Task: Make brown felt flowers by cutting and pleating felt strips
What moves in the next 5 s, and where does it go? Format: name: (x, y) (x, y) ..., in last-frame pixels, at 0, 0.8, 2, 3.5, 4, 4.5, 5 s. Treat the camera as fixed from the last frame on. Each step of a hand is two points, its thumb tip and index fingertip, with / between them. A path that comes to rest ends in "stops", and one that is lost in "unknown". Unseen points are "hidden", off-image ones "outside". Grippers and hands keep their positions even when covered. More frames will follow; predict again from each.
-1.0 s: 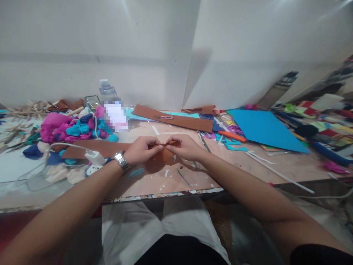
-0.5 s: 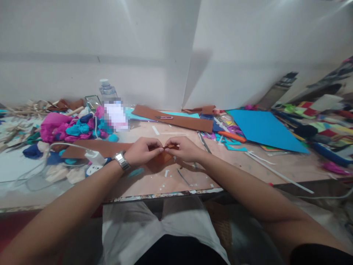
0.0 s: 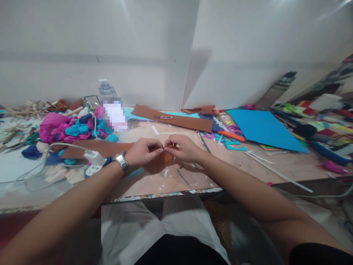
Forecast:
left hand: (164, 150)/(163, 153) (164, 149)/(165, 151) (162, 146)/(160, 144) (164, 148)/(162, 155) (162, 142)/(157, 150) (164, 146)/(162, 151) (165, 149)/(162, 154)
right hand: (165, 149)/(166, 150) (165, 147)/(166, 150) (169, 141)/(170, 143) (166, 148)/(165, 149) (167, 145)/(166, 147) (166, 145)/(166, 147) (165, 148)/(164, 149)

